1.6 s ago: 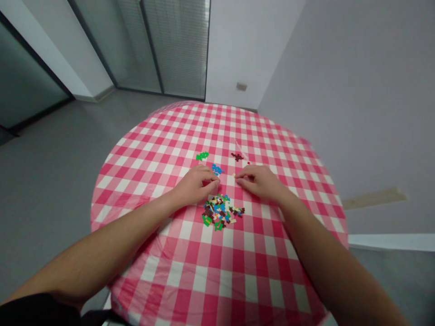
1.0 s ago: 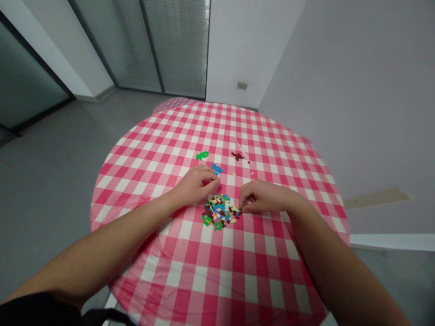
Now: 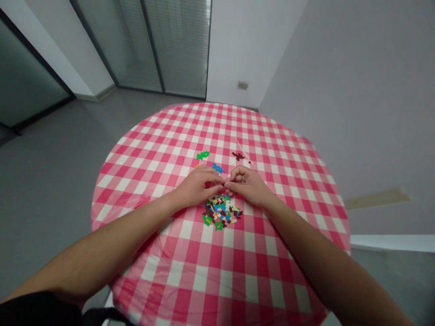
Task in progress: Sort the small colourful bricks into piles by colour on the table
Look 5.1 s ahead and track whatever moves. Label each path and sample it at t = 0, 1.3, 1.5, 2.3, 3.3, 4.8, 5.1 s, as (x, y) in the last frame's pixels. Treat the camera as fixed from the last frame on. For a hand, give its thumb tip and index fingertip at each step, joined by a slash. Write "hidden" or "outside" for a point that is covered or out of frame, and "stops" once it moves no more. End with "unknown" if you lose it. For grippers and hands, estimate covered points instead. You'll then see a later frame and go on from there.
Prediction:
dark brown brick: (225, 185) (224, 181) (223, 181) (243, 168) hidden hidden hidden
left hand: (222, 186)/(225, 186) (221, 182)/(223, 183) (221, 181)/(223, 182) (219, 179)/(223, 181) (213, 187)/(221, 191) (220, 187)/(224, 189) (220, 185)/(223, 187)
right hand: (224, 184)/(232, 181) (223, 183)/(228, 180) (223, 183)/(228, 181) (251, 168)/(247, 168) (242, 174)/(235, 173) (229, 187)/(226, 188) (228, 184)/(223, 187)

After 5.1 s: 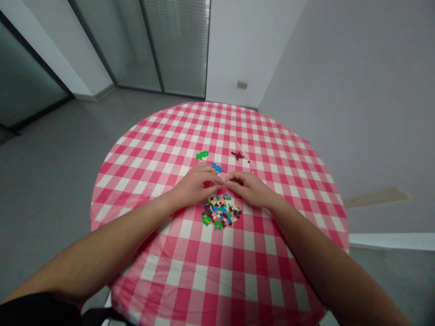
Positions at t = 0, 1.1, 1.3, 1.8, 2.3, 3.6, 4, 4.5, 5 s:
green brick: (224, 186) (194, 159) (194, 159) (195, 159) (196, 157) hidden hidden hidden hidden
pale green brick: hidden hidden hidden hidden (220, 194) (221, 179) stops
left hand: (220, 184)/(222, 186) (189, 157)/(192, 157) (188, 157)/(191, 156) (188, 159)/(191, 158) (189, 159)/(193, 157) (218, 179)/(222, 179) stops
right hand: (227, 183)/(223, 186) (219, 198)/(217, 201) (220, 199)/(217, 202) (220, 200)/(218, 202) (222, 193)/(221, 196) (224, 180)/(229, 178) stops

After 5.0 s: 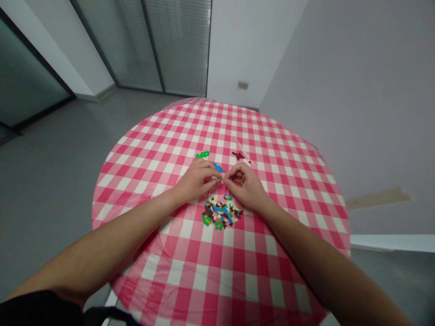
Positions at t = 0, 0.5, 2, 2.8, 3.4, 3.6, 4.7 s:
pale green brick: (222, 178) (206, 160) (194, 160) hidden hidden hidden hidden
blue brick: hidden (229, 195) (229, 194) (225, 177) stops
left hand: (220, 179)/(222, 180) (204, 161)/(204, 162) (191, 158)/(191, 159) (222, 179)/(222, 178) (221, 180)/(223, 180) (222, 180)/(224, 181) (220, 175)/(221, 178)
right hand: (224, 181)/(230, 177) (230, 186)/(224, 185) (231, 194)/(230, 196) (227, 179)/(225, 180) (224, 182)/(224, 183) (224, 182)/(223, 183) (227, 180)/(225, 180)

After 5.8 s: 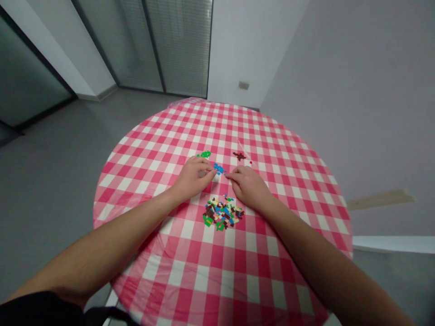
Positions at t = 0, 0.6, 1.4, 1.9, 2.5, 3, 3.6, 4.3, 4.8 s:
left hand: (215, 171)/(216, 175) (210, 185)/(219, 190) (218, 182)/(223, 184) (222, 182)/(224, 184) (224, 182)/(224, 182) (223, 180)/(223, 181) (221, 176)/(221, 181) (217, 170)/(214, 181) (216, 171)/(215, 179)
right hand: (231, 179)/(224, 177) (230, 187)/(225, 188) (228, 183)/(223, 184) (226, 183)/(223, 186) (227, 182)/(222, 181) (228, 180)/(223, 180) (227, 182)/(224, 182) (229, 184)/(225, 186) (226, 184)/(221, 180)

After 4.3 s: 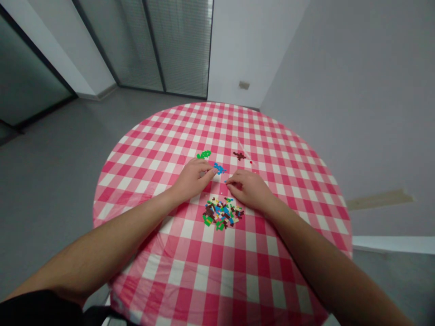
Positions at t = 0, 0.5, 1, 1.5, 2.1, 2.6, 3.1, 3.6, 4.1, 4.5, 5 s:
blue brick: hidden hidden (227, 198) (228, 182) (225, 182) (225, 182) (224, 183) (223, 182) (225, 180) (225, 182) (222, 174)
left hand: (218, 170)/(214, 180) (216, 171)/(216, 179) (216, 173)/(216, 179) (222, 182)/(226, 181) (224, 181)/(224, 181) (223, 182)/(224, 182) (225, 184)/(221, 184) (223, 182)/(220, 183) (219, 178)/(215, 180) stops
right hand: (229, 184)/(225, 186) (226, 184)/(221, 179) (236, 200)/(228, 201) (229, 183)/(225, 184) (226, 181)/(224, 181) (227, 181)/(222, 182) (224, 184)/(219, 185) (226, 181)/(220, 183) (228, 181)/(225, 182) (230, 186)/(223, 188) (228, 182)/(220, 179)

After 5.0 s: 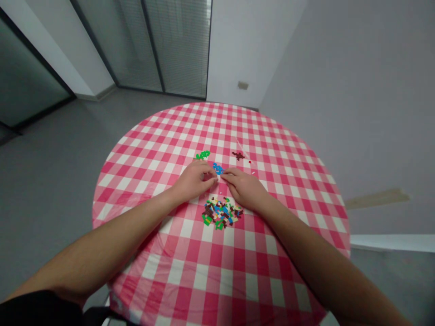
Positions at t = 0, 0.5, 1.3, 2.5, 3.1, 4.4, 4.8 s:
green brick: hidden hidden (227, 196) (224, 185) (199, 158) stops
left hand: (216, 178)/(216, 180) (213, 181)/(218, 183) (219, 186)/(222, 189) (222, 184)/(223, 186) (197, 158)/(198, 161) (187, 157)/(190, 157) (192, 159)/(197, 162)
right hand: (227, 182)/(219, 179) (229, 199)/(224, 202) (230, 196)/(228, 199) (225, 186)/(224, 187) (228, 182)/(223, 180) (233, 204)/(227, 205) (229, 202)/(225, 204)

